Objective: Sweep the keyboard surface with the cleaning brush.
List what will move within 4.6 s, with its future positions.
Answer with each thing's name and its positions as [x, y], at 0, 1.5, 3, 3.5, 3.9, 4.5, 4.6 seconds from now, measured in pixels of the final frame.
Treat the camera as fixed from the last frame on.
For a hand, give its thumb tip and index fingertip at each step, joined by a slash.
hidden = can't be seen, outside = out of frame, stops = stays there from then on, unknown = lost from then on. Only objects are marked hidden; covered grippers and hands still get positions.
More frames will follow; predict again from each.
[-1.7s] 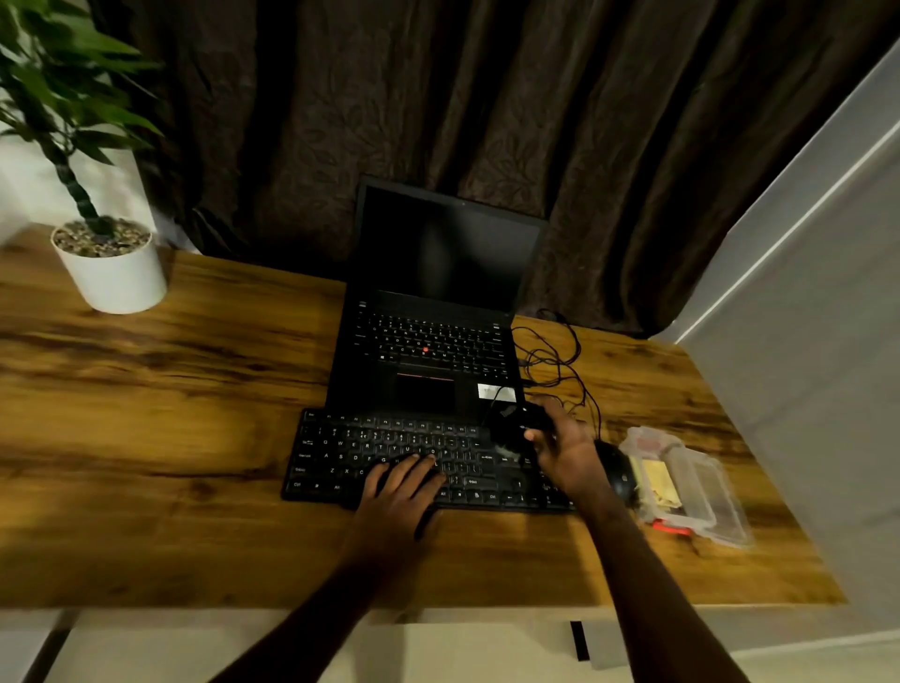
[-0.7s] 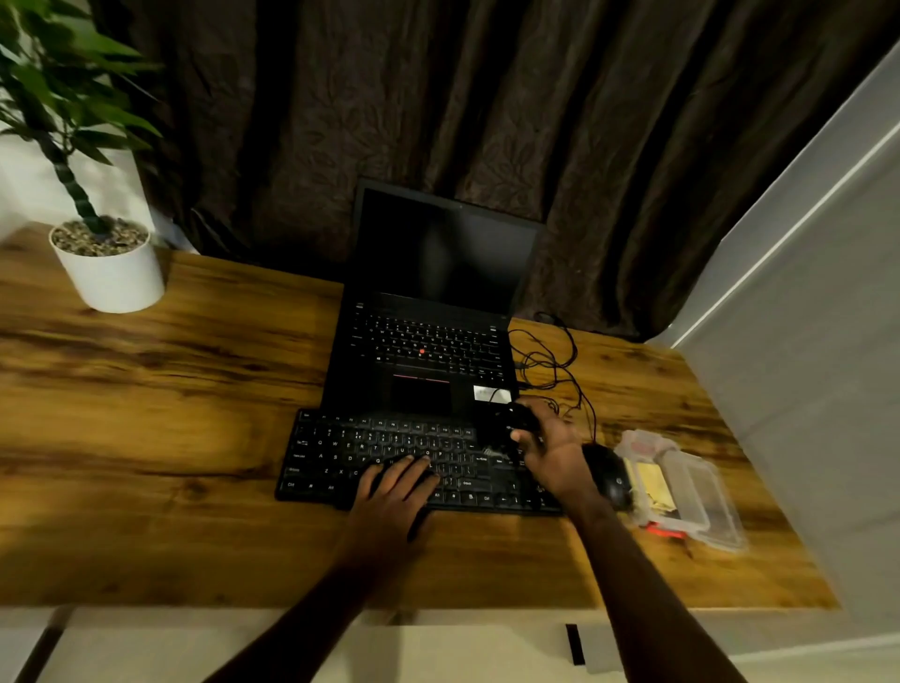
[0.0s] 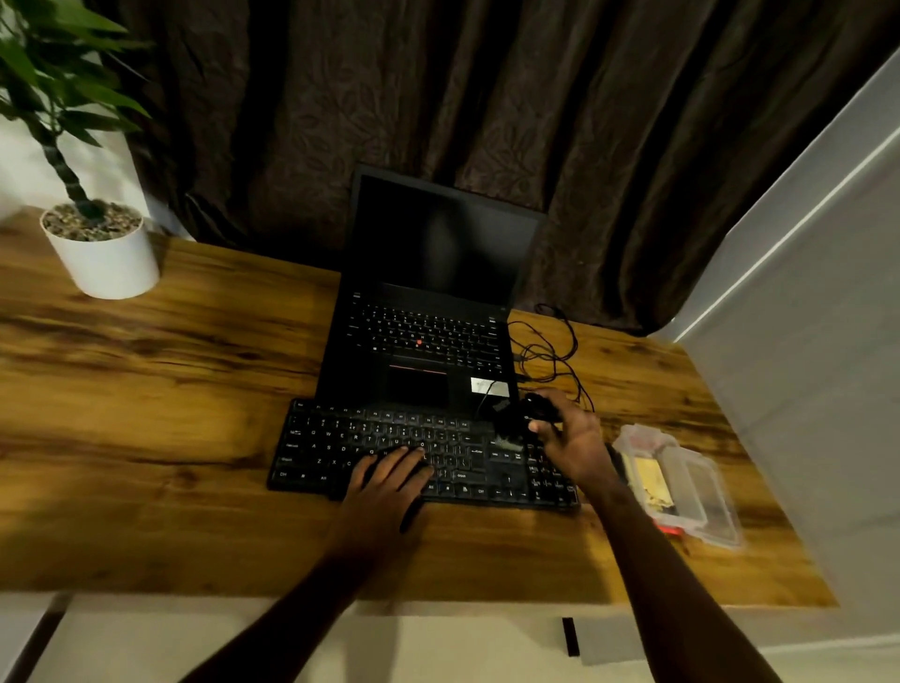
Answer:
black cleaning brush: [522, 418] [584, 422] [562, 413] [565, 416] [560, 422] [548, 421] [536, 419]
right hand: [531, 427]/[528, 397] [590, 434]/[585, 407] [568, 418]/[558, 389] [572, 424]/[566, 398] [566, 431]/[557, 403] [553, 429]/[545, 401] [544, 424]/[536, 396]

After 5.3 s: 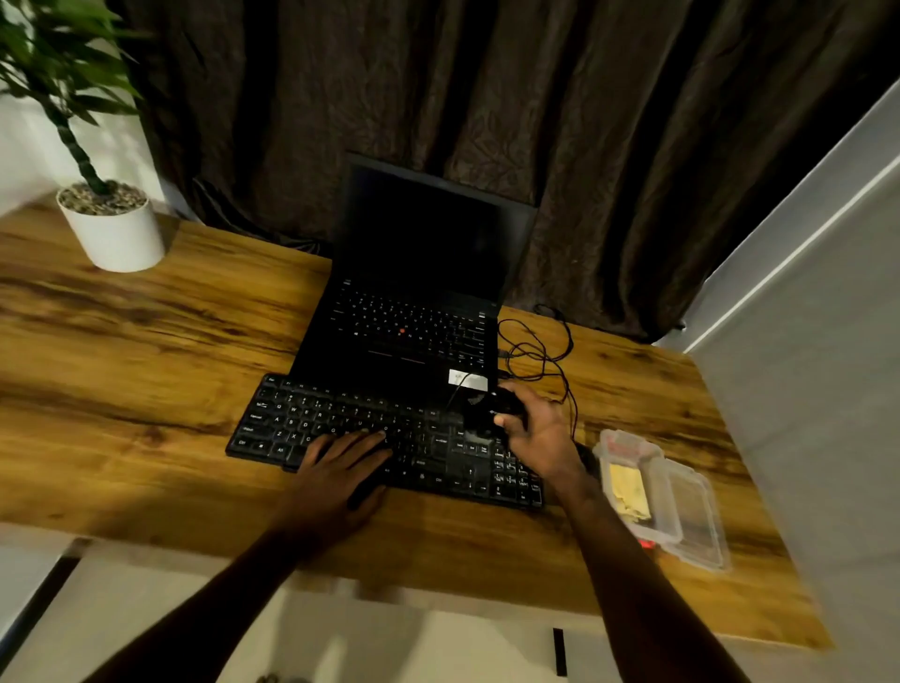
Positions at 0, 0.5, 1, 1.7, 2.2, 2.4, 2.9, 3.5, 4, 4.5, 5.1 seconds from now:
black cleaning brush: [492, 411] [467, 408] [471, 411] [469, 413] [486, 418] [517, 425] [518, 426] [527, 430] [521, 440] [517, 439] [491, 432]
right hand: [502, 419]/[495, 386] [477, 417]/[471, 383] [486, 420]/[478, 391] [479, 423]/[474, 389] [495, 428]/[489, 398] [523, 434]/[516, 403] [523, 433]/[516, 402] [534, 440]/[526, 406] [528, 445]/[522, 419] [521, 446]/[515, 418] [498, 438]/[493, 407]

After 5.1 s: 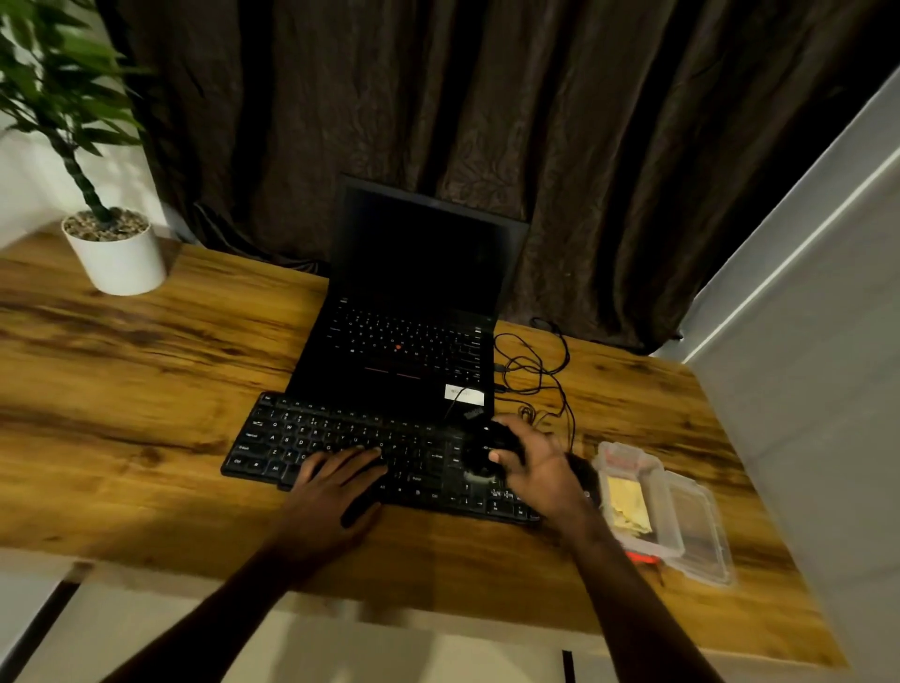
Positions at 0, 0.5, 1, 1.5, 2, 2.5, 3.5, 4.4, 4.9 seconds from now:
black cleaning brush: [487, 446] [503, 451] [503, 455] [496, 457] [507, 463] [503, 464] [525, 466] [558, 481] [534, 475]
right hand: [493, 452]/[488, 421] [502, 457]/[497, 423] [505, 461]/[498, 430] [499, 463]/[492, 428] [513, 470]/[504, 440] [507, 471]/[502, 437] [530, 476]/[521, 445] [560, 481]/[553, 453] [538, 486]/[531, 453]

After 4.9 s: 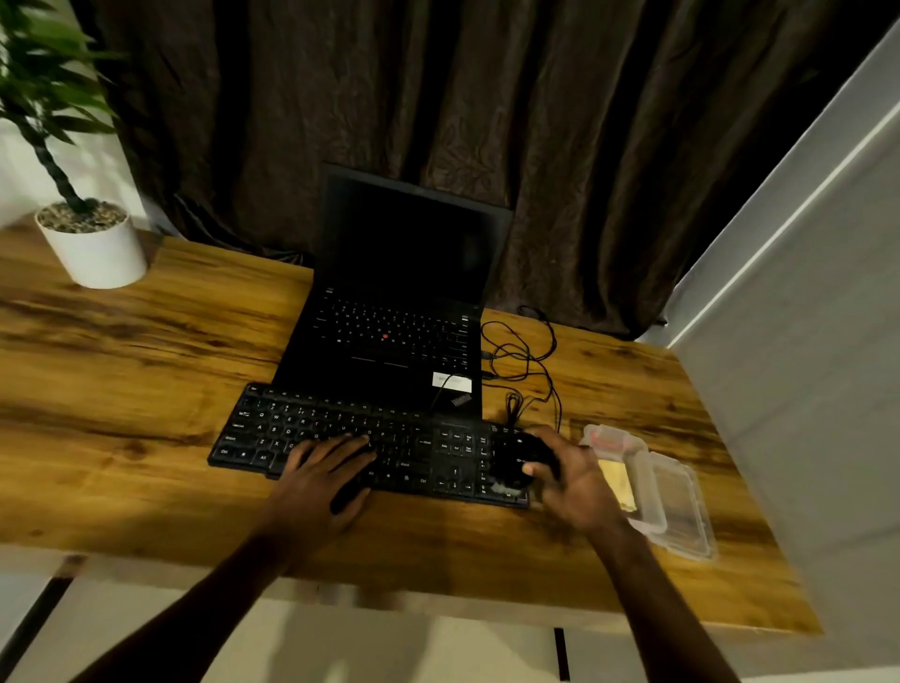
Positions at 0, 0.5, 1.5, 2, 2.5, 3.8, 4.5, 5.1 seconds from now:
black cleaning brush: [520, 458] [492, 461] [481, 468] [471, 462] [468, 463] [397, 447] [330, 433] [236, 421]
left hand: [366, 492]/[370, 456] [366, 491]/[370, 456] [366, 493]/[371, 455] [365, 493]/[369, 457] [365, 492]/[370, 457] [286, 470]/[293, 448] [234, 460]/[242, 438] [236, 474]/[233, 423]
right hand: [525, 468]/[517, 436] [501, 472]/[497, 434] [488, 474]/[486, 436] [481, 465]/[477, 427] [478, 466]/[476, 426] [404, 457]/[403, 416] [337, 443]/[326, 401] [240, 425]/[228, 389]

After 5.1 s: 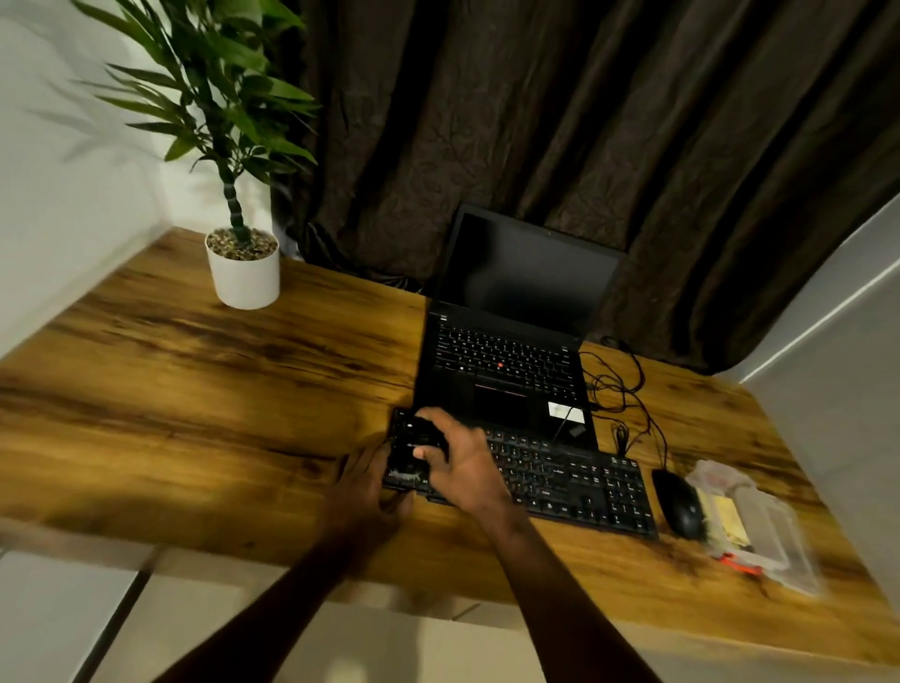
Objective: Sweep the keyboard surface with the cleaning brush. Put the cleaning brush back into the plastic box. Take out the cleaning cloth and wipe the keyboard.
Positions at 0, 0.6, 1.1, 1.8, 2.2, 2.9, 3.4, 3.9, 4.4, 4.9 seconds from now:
black cleaning brush: [413, 446] [518, 455] [616, 487] [674, 500] [701, 529] [675, 560] [684, 569] [689, 563] stops
yellow cleaning cloth: [731, 520] [731, 520] [731, 520] [731, 520] [731, 520] [731, 520] [731, 520] [711, 509] [737, 455] [603, 436]
left hand: [410, 495]/[393, 446] [415, 491]/[388, 435] [443, 482]/[418, 442] [692, 495]/[686, 504] [713, 527]/[710, 525] [681, 546]/[673, 535] [669, 556]/[677, 545] [732, 572]/[722, 542] [733, 506]/[725, 473] [598, 432]/[595, 408]
right hand: [417, 451]/[408, 417] [525, 464]/[522, 429] [625, 488]/[639, 471] [698, 516]/[686, 501] [746, 524]/[712, 525] [712, 563]/[708, 551] [741, 547]/[733, 577] [728, 515]/[715, 482] [752, 460]/[757, 453] [611, 423]/[598, 416]

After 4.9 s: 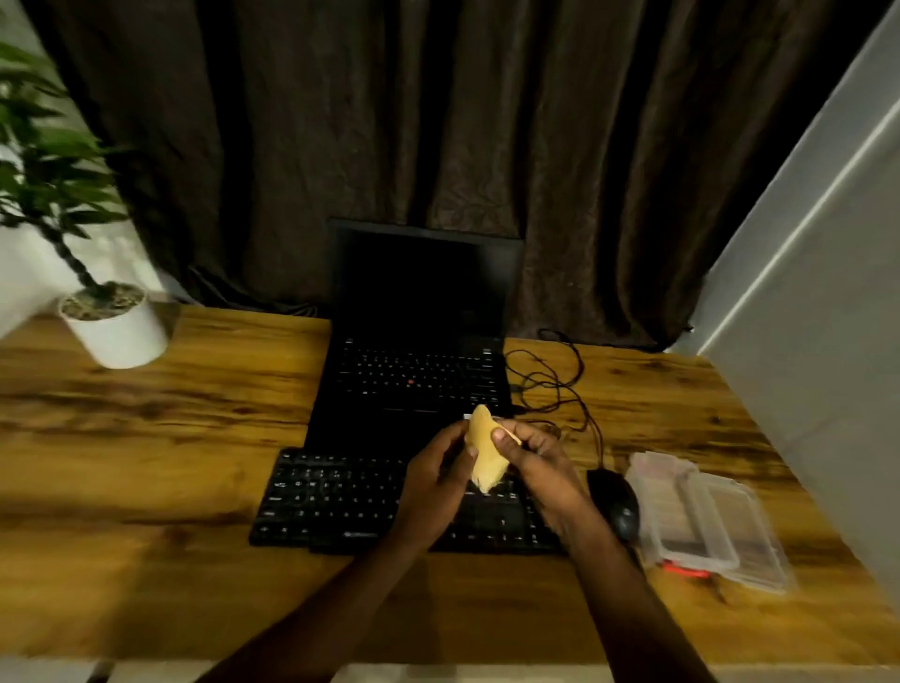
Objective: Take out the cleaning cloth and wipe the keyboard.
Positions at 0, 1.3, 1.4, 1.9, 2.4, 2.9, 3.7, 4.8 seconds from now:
yellow cleaning cloth: [487, 449] [311, 449] [293, 454] [298, 452] [303, 455] [319, 457] [364, 454] [373, 460]
left hand: [475, 446]/[475, 419] [253, 557]/[281, 436] stops
right hand: [493, 434]/[483, 427] [310, 455]/[292, 442] [291, 458]/[275, 448] [301, 450]/[283, 448] [307, 453]/[291, 450] [323, 455]/[305, 451] [369, 452]/[351, 448] [383, 461]/[364, 456]

